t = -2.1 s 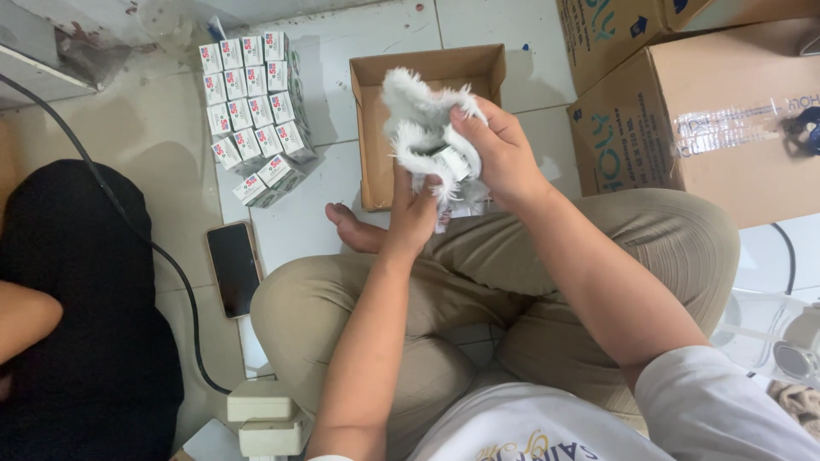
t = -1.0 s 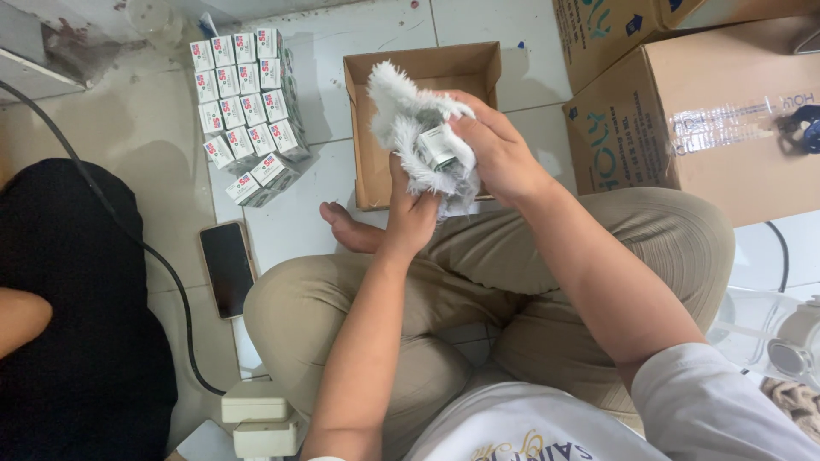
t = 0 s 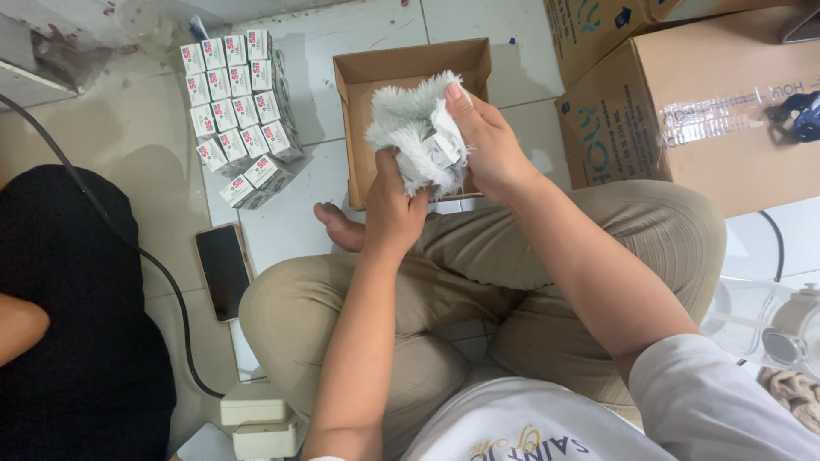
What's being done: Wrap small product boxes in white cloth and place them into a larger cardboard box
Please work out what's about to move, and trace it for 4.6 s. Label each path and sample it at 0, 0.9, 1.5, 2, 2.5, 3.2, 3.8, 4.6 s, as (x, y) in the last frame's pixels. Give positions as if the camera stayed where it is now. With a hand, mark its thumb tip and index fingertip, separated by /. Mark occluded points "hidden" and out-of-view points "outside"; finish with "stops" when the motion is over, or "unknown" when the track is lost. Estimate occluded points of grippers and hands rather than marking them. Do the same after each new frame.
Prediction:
fluffy white cloth: (416, 128) (420, 137) (428, 158) (459, 143) (413, 164) (388, 159) (400, 147) (413, 140)
small green and white carton: (439, 147) (433, 146) (419, 153) (420, 160) (402, 147) (381, 152) (409, 130) (414, 128)
left hand: (420, 182)/(403, 153) (432, 168)/(416, 154) (411, 133)/(439, 144) (385, 154)/(419, 140) (341, 172)/(345, 187) (306, 170)/(340, 175) (338, 164)/(363, 142) (393, 159)/(375, 131)
right hand: (452, 82)/(424, 104) (453, 93)/(425, 120) (434, 110)/(421, 133) (480, 91)/(447, 97) (425, 127)/(405, 103) (404, 154)/(395, 157) (428, 113)/(414, 126) (428, 114)/(419, 130)

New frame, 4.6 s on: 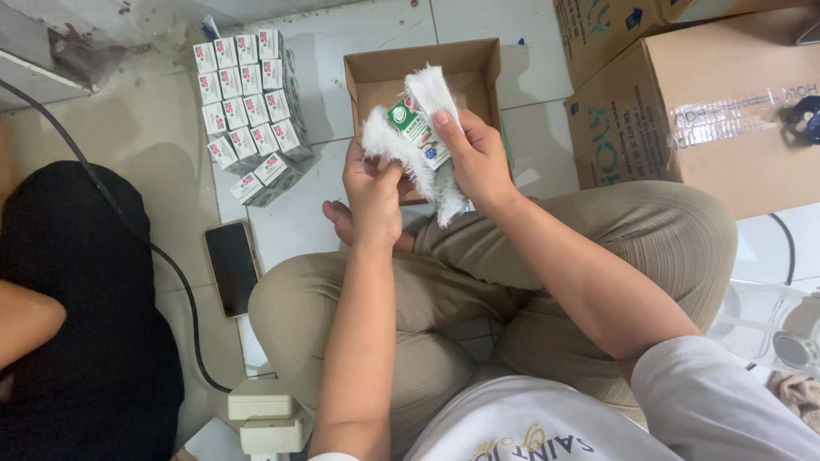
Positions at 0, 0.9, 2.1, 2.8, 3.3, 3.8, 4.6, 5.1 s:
fluffy white cloth: (419, 143) (411, 153) (405, 172) (408, 174) (410, 170) stops
small green and white carton: (420, 131) (419, 165) (409, 203) (414, 199) (413, 189) (412, 185) (414, 180) (415, 188)
left hand: (399, 162)/(382, 134) (397, 141)/(417, 141) (382, 169)/(385, 156) (370, 159)/(375, 144) (381, 163)/(387, 156) (376, 151)/(398, 156) (374, 149)/(409, 146) (375, 147)/(410, 145)
right hand: (434, 117)/(425, 133) (418, 142)/(418, 142) (410, 174)/(400, 148) (408, 175)/(407, 142) (431, 148)/(422, 138) (414, 156)/(414, 151) (424, 140)/(432, 163) (419, 169)/(413, 142)

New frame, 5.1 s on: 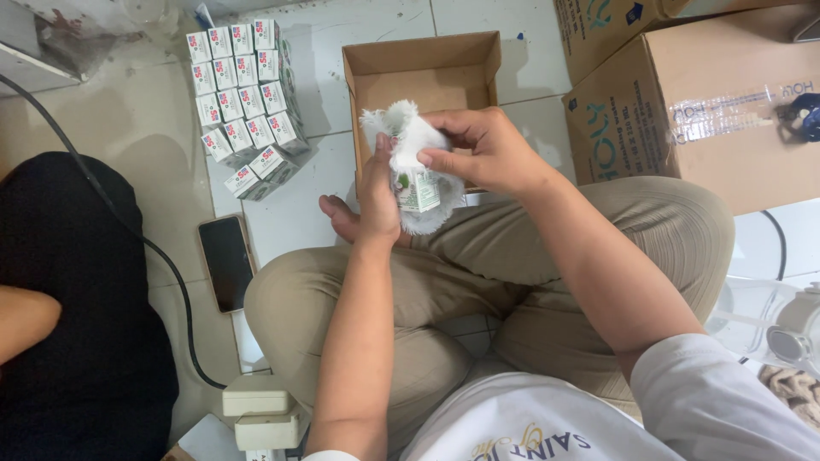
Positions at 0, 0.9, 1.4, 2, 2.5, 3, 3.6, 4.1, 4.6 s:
fluffy white cloth: (411, 160) (396, 160) (416, 163) (425, 118) (436, 122) (403, 132) (411, 146) (405, 161) (402, 160)
small green and white carton: (416, 183) (371, 137) (379, 124) (425, 140) (400, 148) (393, 139) (408, 151) (392, 146) (389, 140)
left hand: (376, 141)/(411, 139) (347, 141)/(389, 130) (388, 147)/(413, 137) (425, 182)/(410, 146) (392, 184)/(385, 137) (395, 159)/(373, 127) (408, 167)/(377, 139) (366, 155)/(367, 129) (352, 137)/(391, 122)
right hand: (421, 164)/(416, 136) (393, 180)/(384, 134) (414, 144)/(417, 138) (497, 70)/(449, 117) (527, 61)/(466, 94) (433, 149)/(401, 127) (442, 142)/(410, 121) (444, 146)/(409, 125) (432, 167)/(407, 140)

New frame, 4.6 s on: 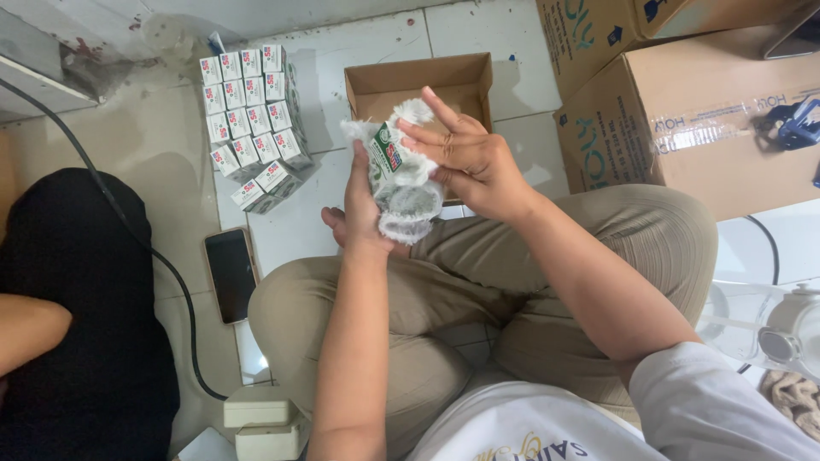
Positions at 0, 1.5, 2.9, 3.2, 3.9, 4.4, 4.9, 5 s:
fluffy white cloth: (401, 173) (429, 179) (416, 160) (415, 163) (413, 178) (418, 190) (426, 203) (427, 208)
small green and white carton: (388, 154) (427, 142) (418, 135) (415, 137) (414, 145) (422, 160) (432, 172) (433, 175)
left hand: (353, 151)/(390, 136) (428, 156)/(411, 158) (397, 157)/(371, 130) (407, 160)/(399, 144) (409, 156)/(407, 149) (414, 164)/(403, 165) (419, 178)/(417, 174) (420, 180)/(423, 178)
right hand: (429, 179)/(404, 153) (444, 146)/(434, 124) (431, 150)/(427, 108) (428, 152)/(422, 111) (422, 173)/(421, 119) (426, 181)/(431, 137) (439, 203)/(445, 153) (437, 209)/(445, 156)

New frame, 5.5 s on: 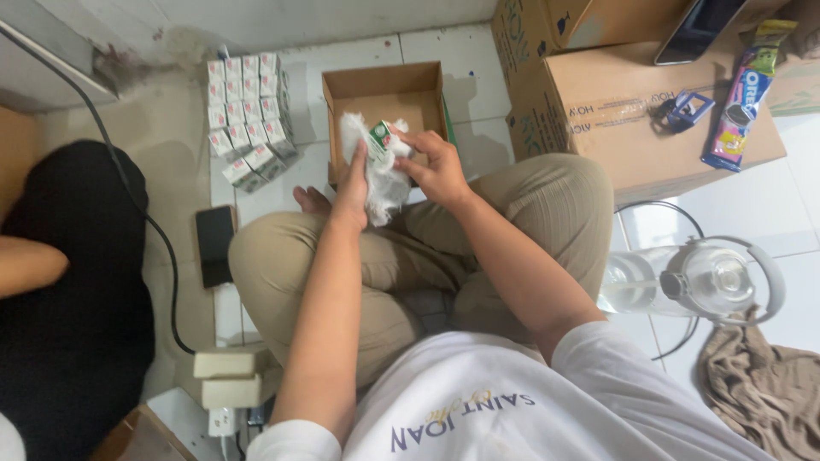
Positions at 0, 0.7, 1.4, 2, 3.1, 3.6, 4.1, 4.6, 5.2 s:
fluffy white cloth: (375, 166) (414, 161) (381, 111) (361, 127) (360, 132) (348, 126) (349, 123) (360, 130) (354, 123)
small green and white carton: (381, 143) (407, 153) (396, 108) (370, 125) (370, 131) (363, 129) (363, 132) (377, 132) (372, 129)
left hand: (367, 132)/(368, 146) (379, 142)/(387, 139) (390, 105)/(379, 86) (345, 114)/(352, 110) (356, 116)/(350, 109) (337, 119)/(333, 111) (340, 117)/(342, 113) (367, 122)/(350, 121) (361, 118)/(336, 104)
right hand: (391, 166)/(397, 137) (448, 133)/(446, 141) (417, 99)/(409, 82) (402, 137)/(386, 110) (390, 127)/(386, 128) (379, 142)/(376, 127) (382, 138)/(383, 140) (393, 126)/(411, 146) (387, 134)/(393, 145)

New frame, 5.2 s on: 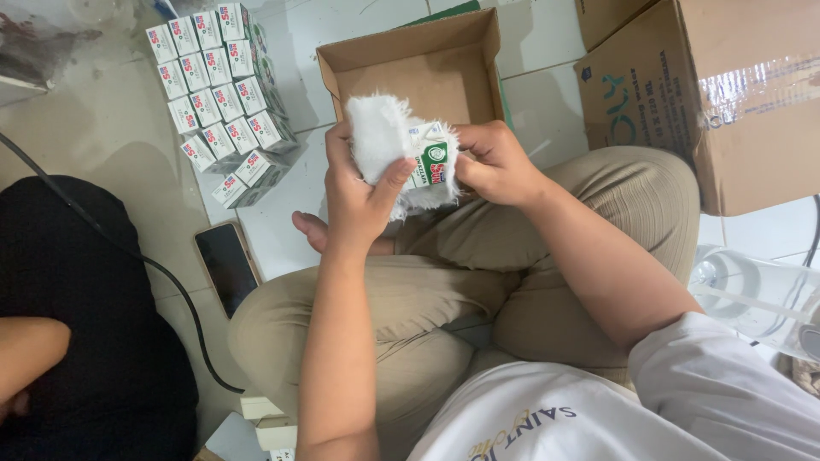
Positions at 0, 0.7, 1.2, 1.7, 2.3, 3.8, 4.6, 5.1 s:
fluffy white cloth: (398, 154) (414, 146) (426, 153) (444, 161) (419, 187) (415, 135) (395, 150) (398, 157)
small green and white carton: (427, 161) (442, 144) (455, 163) (449, 176) (405, 146) (419, 113) (374, 126) (387, 137)
left hand: (413, 157)/(367, 125) (425, 172)/(401, 143) (431, 176)/(414, 163) (401, 178)/(426, 155) (376, 147)/(413, 154) (393, 169)/(399, 115) (343, 144)/(384, 133) (368, 144)/(397, 144)
right hand: (448, 163)/(457, 177) (441, 141)/(436, 156) (458, 109)/(456, 151) (462, 121)/(470, 155) (434, 212)/(413, 172) (416, 185)/(424, 119) (402, 226)/(378, 151) (403, 217)/(399, 119)

